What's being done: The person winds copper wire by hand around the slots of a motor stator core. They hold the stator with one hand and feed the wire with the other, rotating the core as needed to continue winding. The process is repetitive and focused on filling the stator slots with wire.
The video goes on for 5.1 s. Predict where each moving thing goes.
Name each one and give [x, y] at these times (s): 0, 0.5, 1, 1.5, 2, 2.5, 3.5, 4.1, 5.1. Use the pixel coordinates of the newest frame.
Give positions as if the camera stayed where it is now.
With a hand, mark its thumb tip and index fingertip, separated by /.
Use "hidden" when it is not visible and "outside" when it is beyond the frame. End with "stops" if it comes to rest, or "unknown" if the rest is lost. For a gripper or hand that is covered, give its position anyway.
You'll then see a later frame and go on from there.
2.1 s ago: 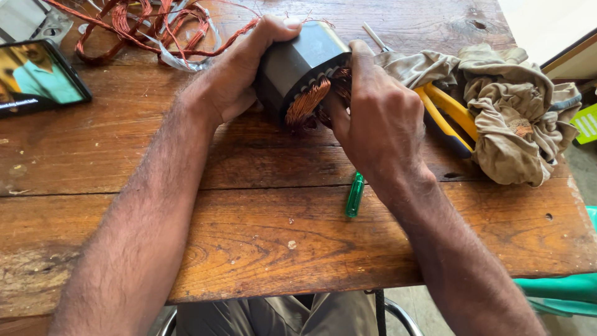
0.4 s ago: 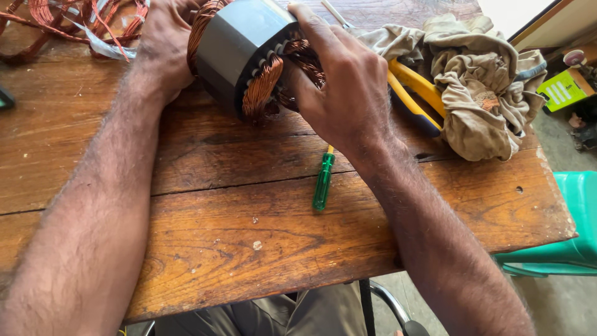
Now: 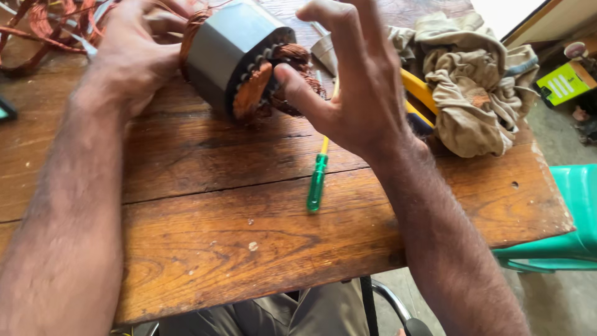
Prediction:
grey motor stator with copper windings: [243, 62] [256, 68] [256, 67] [246, 67] [242, 67] [243, 66] [226, 66] [228, 65] [235, 64]
left hand: [211, 42]/[193, 17] [199, 9]/[213, 12] [206, 37]/[228, 15] [188, 18]/[225, 54] [188, 16]/[214, 65] [187, 18]/[209, 64] [145, 8]/[203, 68] [150, 0]/[202, 10] [167, 7]/[220, 56]
right hand: [288, 68]/[311, 21] [299, 103]/[309, 105] [295, 106]/[304, 91] [292, 97]/[296, 86] [290, 92]/[295, 77] [288, 86]/[294, 76] [263, 96]/[288, 95] [269, 91]/[284, 93] [279, 72]/[297, 22]

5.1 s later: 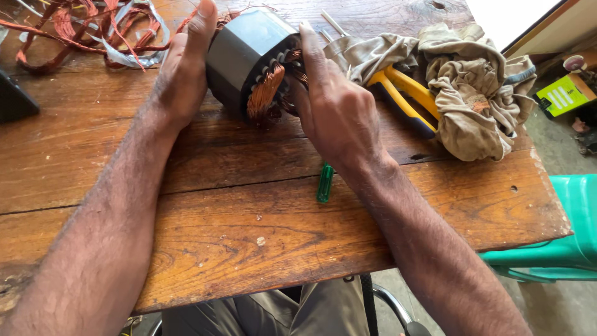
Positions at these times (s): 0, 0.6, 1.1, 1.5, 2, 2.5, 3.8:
left hand: [199, 13]/[239, 58] [191, 10]/[229, 48] [188, 6]/[230, 46] [182, 2]/[225, 61] [181, 11]/[215, 68] [183, 5]/[224, 60] [206, 5]/[238, 45]
right hand: [294, 74]/[312, 29] [293, 103]/[302, 87] [298, 108]/[310, 105] [292, 111]/[311, 115] [279, 112]/[292, 99] [283, 111]/[288, 98] [286, 102]/[290, 92]

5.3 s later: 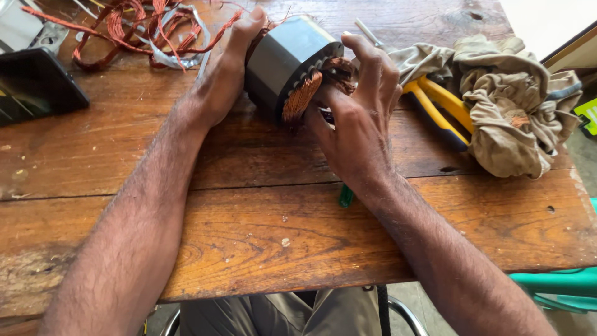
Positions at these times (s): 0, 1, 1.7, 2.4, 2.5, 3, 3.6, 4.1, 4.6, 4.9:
left hand: [256, 15]/[275, 40] [239, 16]/[269, 35] [230, 13]/[267, 49] [243, 28]/[276, 52] [254, 31]/[283, 46] [270, 58]/[275, 45] [261, 36]/[270, 15] [251, 40]/[265, 21] [258, 34]/[266, 30] [261, 33]/[266, 33]
right hand: [310, 109]/[320, 94] [305, 104]/[330, 96] [309, 102]/[335, 109] [325, 93]/[348, 38] [327, 93]/[343, 41] [327, 95]/[343, 45] [322, 93]/[334, 44] [310, 81]/[330, 40] [318, 79]/[322, 50] [319, 95]/[334, 44]

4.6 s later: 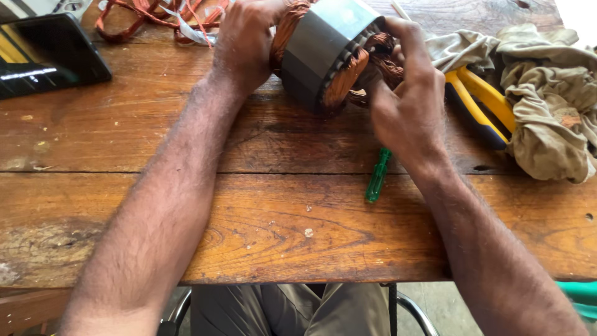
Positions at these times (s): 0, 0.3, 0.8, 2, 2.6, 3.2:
grey motor stator with copper windings: [328, 54] [331, 53] [333, 53] [341, 51] stops
left hand: [305, 6]/[313, 1] [309, 4]/[313, 6] [311, 21]/[314, 9] [328, 36]/[326, 4] [326, 48]/[327, 18] [329, 48]/[325, 8]
right hand: [366, 60]/[377, 27] [365, 78]/[392, 20] [383, 78]/[393, 13] [381, 83]/[388, 86] [376, 94]/[391, 87] [390, 83]/[393, 76]

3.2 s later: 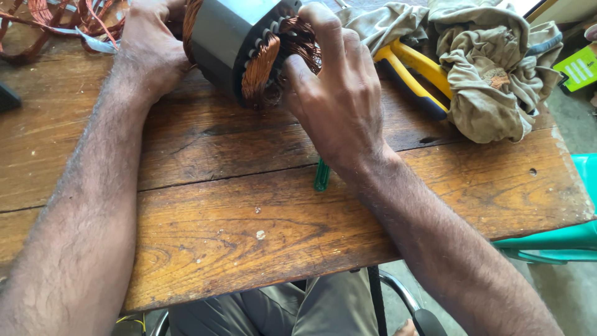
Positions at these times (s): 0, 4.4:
left hand: [229, 41]/outside [218, 24]/[205, 11]
right hand: [301, 69]/[300, 62] [284, 60]/[304, 9]

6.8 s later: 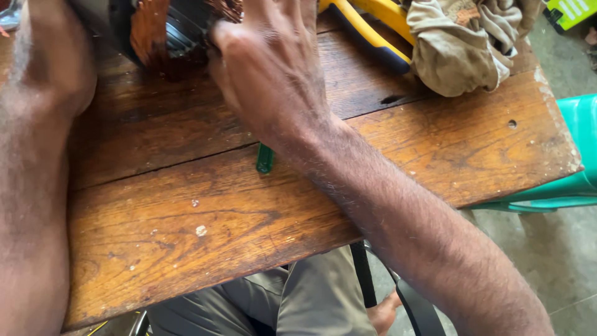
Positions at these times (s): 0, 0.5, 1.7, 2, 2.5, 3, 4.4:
grey motor stator with copper windings: [149, 23] [148, 19] outside outside outside outside outside
right hand: [229, 46]/[233, 44] [219, 66]/[232, 42] [190, 42]/[192, 28] [154, 44]/[192, 31] [153, 36]/[206, 33] [182, 51]/[222, 41] [170, 44]/[184, 40]

